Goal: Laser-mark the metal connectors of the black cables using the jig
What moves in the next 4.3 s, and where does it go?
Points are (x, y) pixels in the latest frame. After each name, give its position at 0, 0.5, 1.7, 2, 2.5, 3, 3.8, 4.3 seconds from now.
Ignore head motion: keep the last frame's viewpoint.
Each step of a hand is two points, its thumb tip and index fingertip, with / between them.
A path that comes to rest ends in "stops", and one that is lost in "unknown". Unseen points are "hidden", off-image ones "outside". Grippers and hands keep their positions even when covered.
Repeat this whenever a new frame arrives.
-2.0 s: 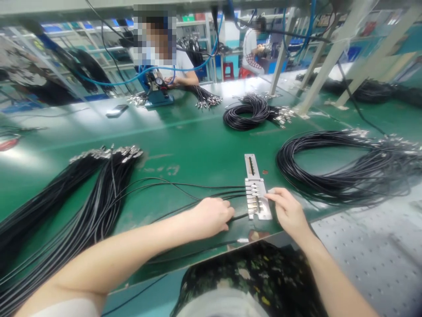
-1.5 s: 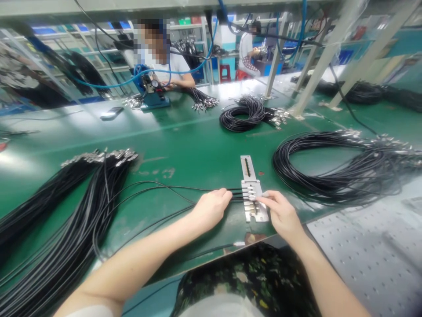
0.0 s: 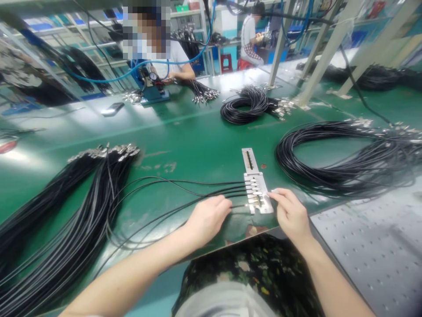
bunch of black cables with metal connectors: (185, 206) (192, 203) (200, 210) stops
single black cable with metal connector: (158, 275) (158, 275) (158, 275) (158, 275) outside (105, 309) (149, 263) (170, 229)
left hand: (230, 210)/(229, 213) (235, 199)/(237, 201) (214, 278)/(225, 274) (160, 296)/(172, 273) outside/(162, 309) unknown
right hand: (283, 202)/(268, 195) (278, 202)/(262, 195) (284, 203)/(267, 193) (282, 202)/(267, 195) (279, 201)/(267, 196) (278, 201)/(266, 197) (256, 227)/(249, 227) (281, 205)/(271, 196)

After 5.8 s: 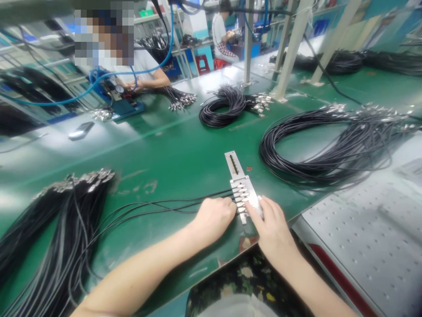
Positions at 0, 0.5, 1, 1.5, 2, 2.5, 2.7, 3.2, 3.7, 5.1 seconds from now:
metal jig with hinged lid: (243, 194) (244, 190) (243, 193) (241, 189) (247, 195) (245, 199) (245, 200) (249, 202) (408, 256) (415, 252)
bunch of black cables with metal connectors: (178, 205) (178, 205) (178, 205) (168, 206) (169, 206) (167, 207) (165, 208) (171, 207) (345, 272) (355, 258)
bunch of black cables with metal connectors: hidden hidden hidden hidden hidden hidden hidden hidden (356, 284) (383, 293)
left hand: (231, 209)/(228, 214) (230, 212)/(236, 215) (232, 211)/(235, 213) (246, 233)/(248, 207) (244, 225)/(246, 207) (241, 225)/(246, 209) (232, 197)/(237, 193) (241, 187)/(245, 187) (366, 231)/(375, 231) (369, 233)/(375, 237)
right hand: (261, 221)/(246, 203) (261, 217)/(248, 203) (259, 217)/(248, 203) (260, 211)/(252, 206) (224, 157)/(225, 151) (234, 155)/(231, 156) (254, 206)/(250, 204) (248, 222)/(256, 221) (418, 289)/outside outside

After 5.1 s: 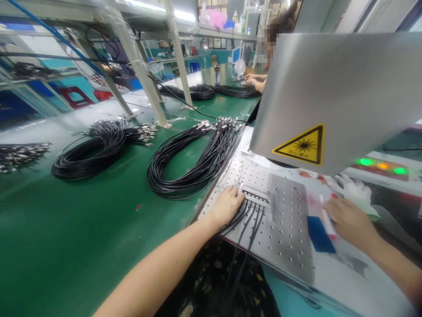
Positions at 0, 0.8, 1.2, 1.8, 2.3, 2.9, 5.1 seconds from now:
white marker with red end: (327, 217) (267, 187) (278, 190) (296, 198) (307, 215) (310, 209) (310, 209)
left hand: (236, 199)/(241, 199) (238, 198)/(238, 200) (239, 198)/(238, 201) (238, 197)/(238, 201) (237, 196)/(241, 191) (237, 199)/(236, 191) unknown
right hand: (321, 212)/(319, 213) (250, 188)/(252, 193) (262, 191)/(267, 199) (279, 193)/(277, 197) (304, 205)/(297, 197) (268, 210)/(271, 195) (314, 238)/(308, 230)

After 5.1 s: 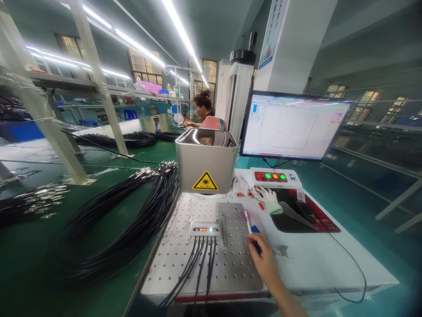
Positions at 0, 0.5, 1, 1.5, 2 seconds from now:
metal jig with hinged lid: (206, 230) (206, 230) (206, 230) (205, 229) (209, 213)
bunch of black cables with metal connectors: (185, 271) (185, 271) (185, 271) (172, 294) (192, 304)
right hand: (252, 243)/(247, 239) (252, 243)/(247, 239) (239, 238)/(237, 228) (222, 237)/(220, 223) (210, 219)/(209, 205)

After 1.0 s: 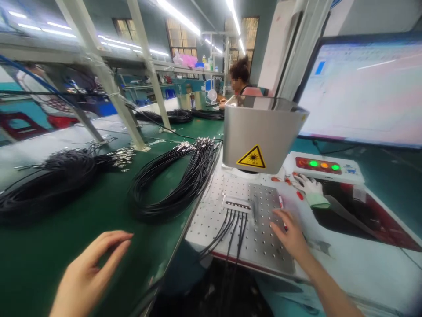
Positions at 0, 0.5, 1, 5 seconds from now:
metal jig with hinged lid: (237, 205) (237, 205) (243, 192) (236, 206)
bunch of black cables with metal connectors: (220, 235) (207, 249) (224, 263) (227, 240)
left hand: (137, 243)/(140, 239) (252, 231)/(249, 216) (237, 201)/(239, 188) unknown
right hand: (271, 222)/(270, 212) (252, 216)/(251, 203) (244, 198)/(244, 184) (287, 221)/(282, 217)

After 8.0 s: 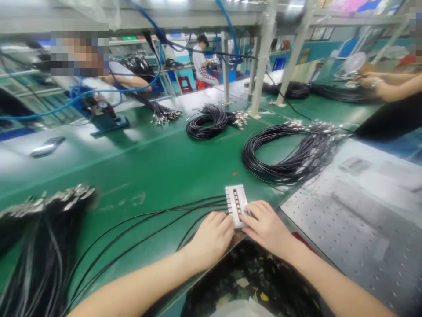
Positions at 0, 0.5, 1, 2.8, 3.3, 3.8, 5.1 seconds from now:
bunch of black cables with metal connectors: (162, 216) (158, 217) (161, 216) hidden outside (122, 190) (159, 190)
bunch of black cables with metal connectors: (190, 232) (187, 234) (174, 255) (174, 255) (174, 255) (174, 255) (223, 216)
left hand: (234, 232)/(232, 232) (233, 233)/(230, 236) (210, 210)/(211, 195) unknown
right hand: (245, 223)/(242, 222) (233, 163)/(230, 164) (232, 184)/(231, 171) (243, 222)/(235, 185) (243, 213)/(236, 181) (241, 225)/(235, 186) (232, 236)/(237, 210)

